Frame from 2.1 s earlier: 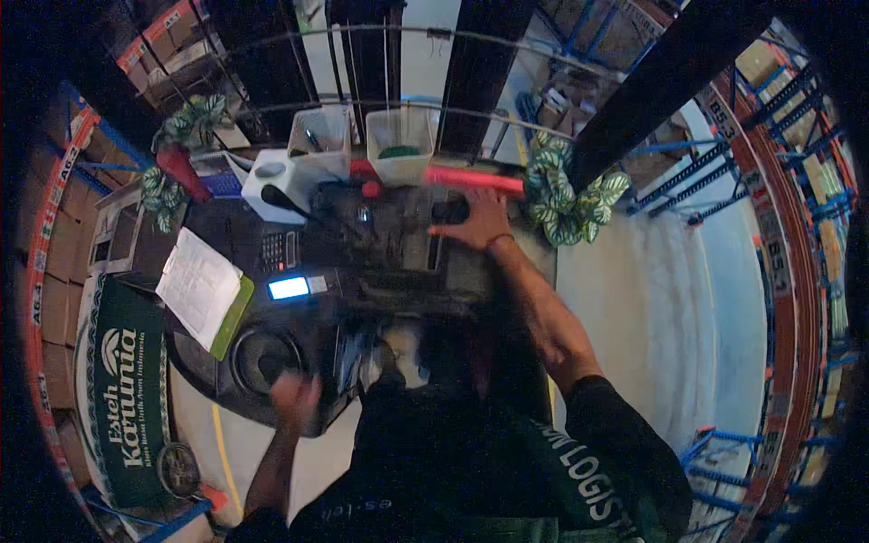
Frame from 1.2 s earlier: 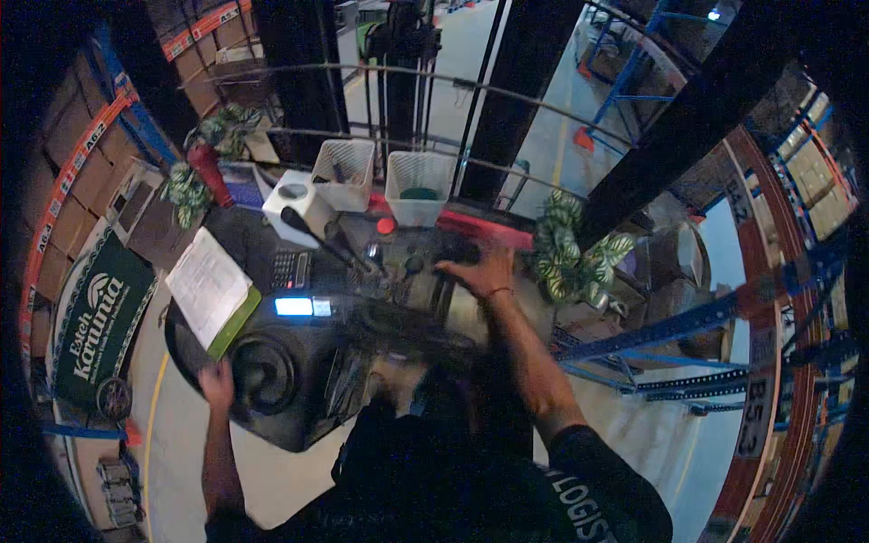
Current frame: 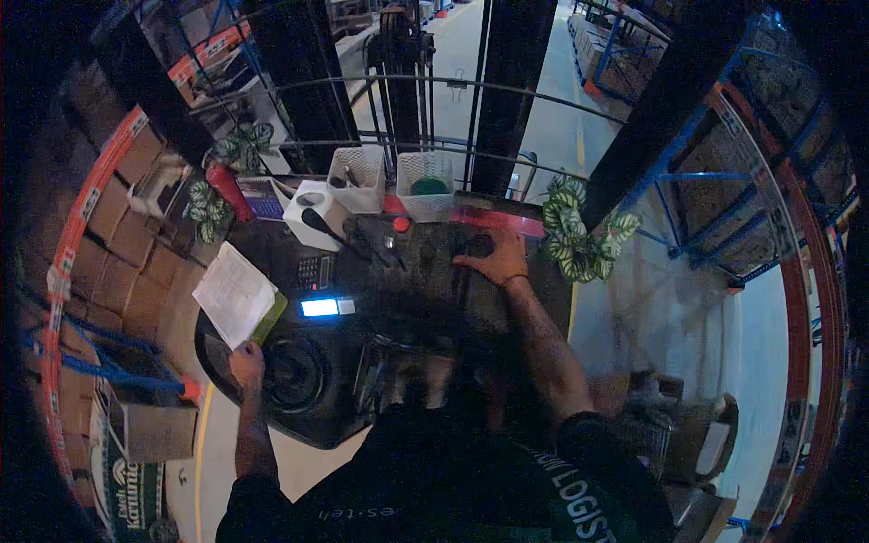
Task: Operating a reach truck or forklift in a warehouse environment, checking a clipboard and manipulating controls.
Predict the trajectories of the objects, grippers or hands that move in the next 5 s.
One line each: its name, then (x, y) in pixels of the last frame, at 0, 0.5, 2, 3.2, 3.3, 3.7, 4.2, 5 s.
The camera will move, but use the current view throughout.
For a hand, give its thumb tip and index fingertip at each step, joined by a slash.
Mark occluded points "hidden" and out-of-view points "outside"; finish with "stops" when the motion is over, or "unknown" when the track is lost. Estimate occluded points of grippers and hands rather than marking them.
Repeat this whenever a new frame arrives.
black steering wheel with knob: (291, 373) (302, 365) (300, 372) (292, 381) (291, 384) (294, 376) (328, 381) (304, 388)
short black travel control handle: (478, 246) (487, 235) (479, 244) (463, 255) (459, 251) (467, 249) (507, 231) (474, 253)
left hand: (250, 339)/(247, 347) (274, 315)/(269, 327) (262, 343)/(259, 350) (254, 360)/(252, 367) (253, 361)/(252, 369) (257, 353)/(254, 364) (289, 351)/(284, 362) (270, 340)/(264, 351)
right hand: (454, 262)/(480, 224) (466, 249)/(493, 223) (462, 261)/(487, 235) (446, 270)/(472, 242) (440, 268)/(466, 240) (450, 267)/(479, 241) (490, 246)/(515, 219) (454, 266)/(487, 240)

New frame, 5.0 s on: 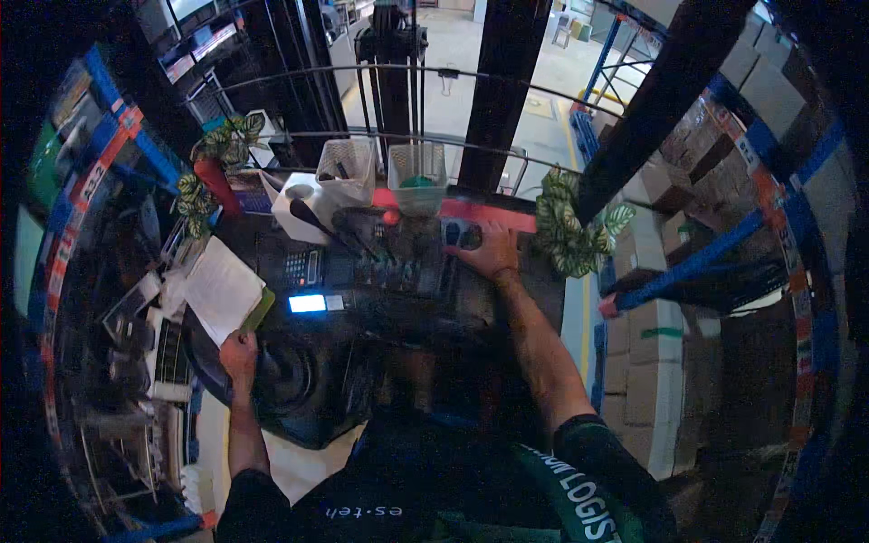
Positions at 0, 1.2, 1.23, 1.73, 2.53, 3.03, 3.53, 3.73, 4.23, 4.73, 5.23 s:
black steering wheel with knob: (282, 377) (300, 363) (304, 363) (282, 372) (269, 364) (278, 352) (262, 367) (275, 379) (278, 384) (277, 372) (280, 372)
short black travel control handle: (466, 236) (501, 218) (502, 222) (480, 234) (464, 237) (473, 218) (466, 221) (487, 223) (502, 222) stops
left hand: (247, 326)/(241, 337) (285, 373)/(279, 384) (288, 376)/(282, 386) (257, 378)/(254, 391) (251, 372)/(248, 389) (246, 343)/(244, 361) (229, 364)/(228, 381) (243, 384)/(244, 400) (333, 357)/(322, 369) (243, 324)/(240, 341) (239, 334)/(236, 349)
right hand: (444, 250)/(479, 224) (486, 234)/(514, 209) (487, 237)/(515, 212) (464, 254)/(493, 225) (442, 250)/(477, 226) (453, 229)/(484, 211) (440, 234)/(474, 211) (460, 239)/(493, 214) (481, 244)/(516, 208) (475, 234)/(509, 207) (481, 236)/(516, 208)

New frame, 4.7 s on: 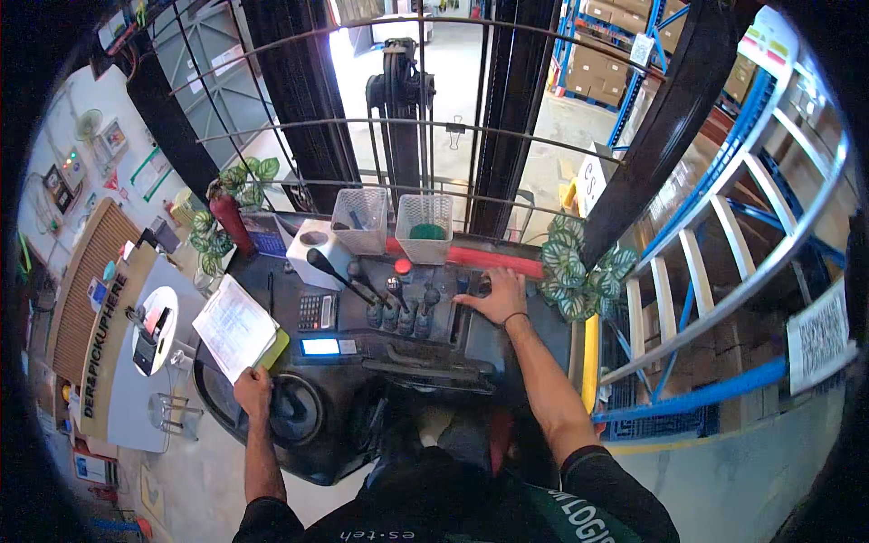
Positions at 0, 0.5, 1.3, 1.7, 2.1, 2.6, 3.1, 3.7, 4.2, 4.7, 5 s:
left hand: (261, 366)/(258, 379) (258, 374)/(255, 386) (261, 405)/(260, 420) (312, 427)/(308, 438) (304, 363)/(296, 374) (254, 405)/(254, 418) (318, 430)/(314, 441) (255, 388)/(253, 400) (320, 409)/(317, 420) (308, 366)/(308, 376) (289, 383)/(285, 392)
right hand: (455, 300)/(488, 272) (460, 301)/(494, 272) (459, 303)/(493, 275) (454, 306)/(488, 276) (454, 309)/(484, 280) (460, 305)/(491, 281) (458, 310)/(489, 281) (458, 307)/(488, 279) (458, 297)/(485, 272) (454, 305)/(481, 273) (443, 310)/(470, 281)

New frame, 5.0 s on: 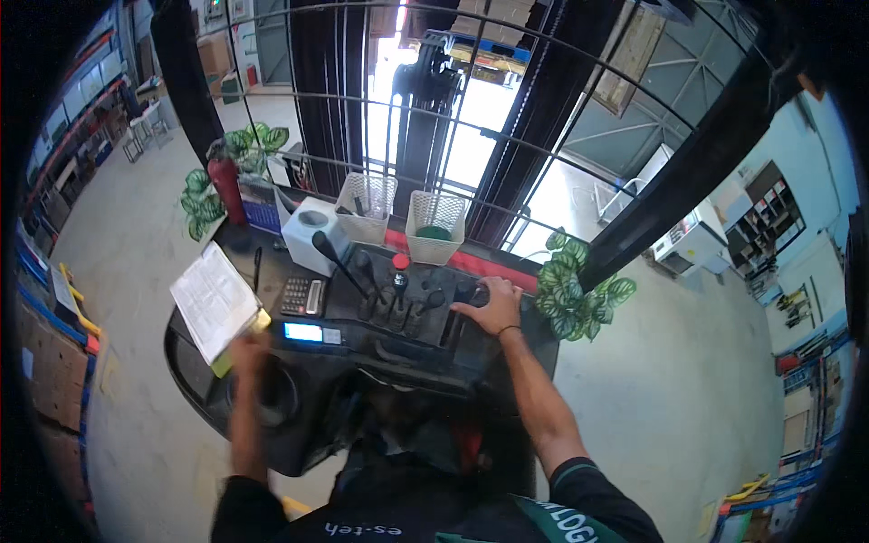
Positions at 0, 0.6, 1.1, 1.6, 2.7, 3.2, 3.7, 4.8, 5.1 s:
short black travel control handle: (474, 293) (476, 289) (480, 302) (473, 302) (463, 310) (458, 318) (461, 308) (496, 300) (513, 302)
long black lift lever: (323, 244) (323, 244) (323, 244) (323, 244) (295, 293) (296, 300) (299, 292) (332, 276) (359, 261)
left hand: (263, 364)/(258, 374) (239, 394)/(236, 408) (243, 333)/(238, 347) (230, 358)/(220, 366) (286, 275)/(301, 289) (314, 303)/(294, 291) (341, 300)/(291, 269) (381, 265)/(335, 254) (407, 256)/(361, 248)
right hand: (443, 309)/(472, 283) (452, 302)/(479, 279) (456, 316)/(476, 280) (451, 321)/(477, 278) (448, 326)/(468, 287) (439, 333)/(463, 298) (444, 322)/(467, 290) (478, 314)/(498, 282) (500, 316)/(518, 283)

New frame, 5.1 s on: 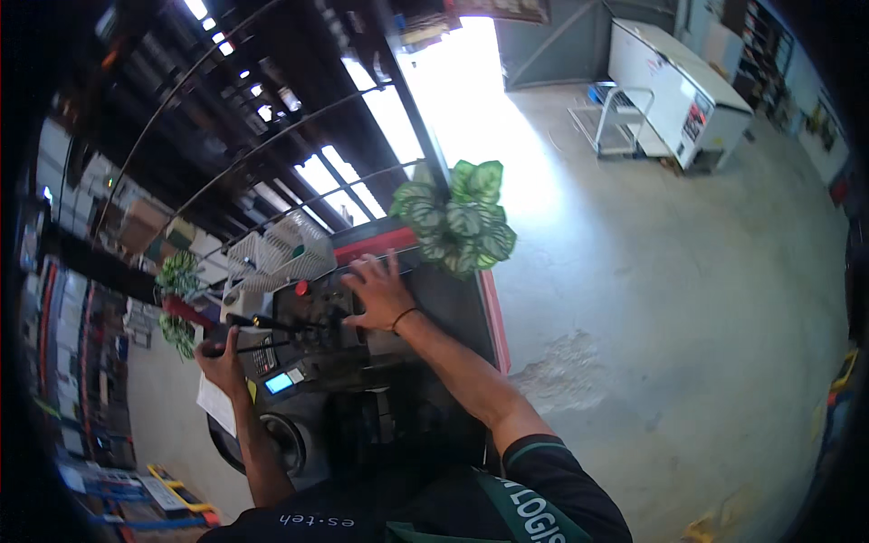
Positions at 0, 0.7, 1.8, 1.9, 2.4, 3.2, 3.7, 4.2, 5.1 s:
long black lift lever: (213, 348) (228, 274) (225, 309) (223, 315) (253, 312) (223, 314) (203, 317) (189, 313) (246, 321)
black hydraulic lever: (296, 323) (285, 282) (290, 285) (287, 289) (286, 293) (293, 283) (256, 304) (270, 291) (302, 283)
left hand: (236, 325)/(213, 337) (225, 252)/(233, 265) (221, 259)/(218, 251) (208, 264)/(209, 259) (225, 334)/(225, 334) (215, 286)/(210, 275) (216, 280)/(207, 275) (214, 262)/(212, 257) (298, 449)/(285, 429)
right hand: (345, 320)/(350, 278) (310, 293)/(316, 268) (311, 300)/(325, 282) (307, 303)/(321, 284) (316, 315)/(332, 286) (315, 304)/(337, 290) (286, 329)/(306, 321) (311, 319)/(317, 279) (318, 308)/(333, 271)

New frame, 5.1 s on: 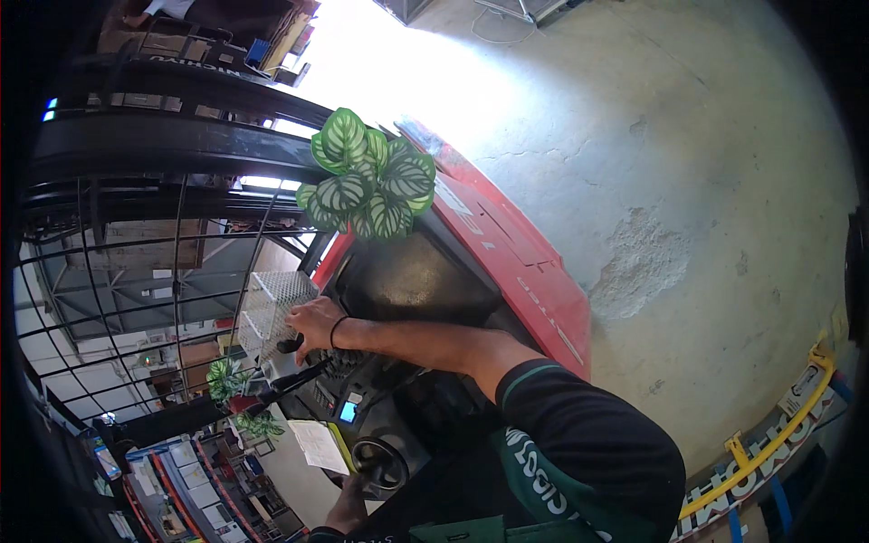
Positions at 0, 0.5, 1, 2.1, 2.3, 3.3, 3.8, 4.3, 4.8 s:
black steering wheel with knob: (379, 466) (361, 473) (349, 489) (329, 516) (329, 516) (329, 516) (344, 499) stops
long black lift lever: (281, 384) (281, 384) (281, 384) (276, 404) (278, 406) (267, 419) stops
black hydraulic lever: (289, 345) (305, 375) (287, 410) stops
left hand: (377, 475)/(362, 462) (373, 459)/(370, 463) (361, 471)/(365, 477) (262, 434)/(238, 453) (257, 424)/(237, 455) (270, 451)/(260, 452) (335, 492)/(337, 495) (333, 484)/(337, 486) (341, 496)/(345, 499)
right hand: (300, 366)/(295, 326) (287, 392)/(282, 354) (322, 377)/(308, 337) (330, 369)/(307, 345) (331, 373)/(311, 354) (325, 382)/(302, 349) stops

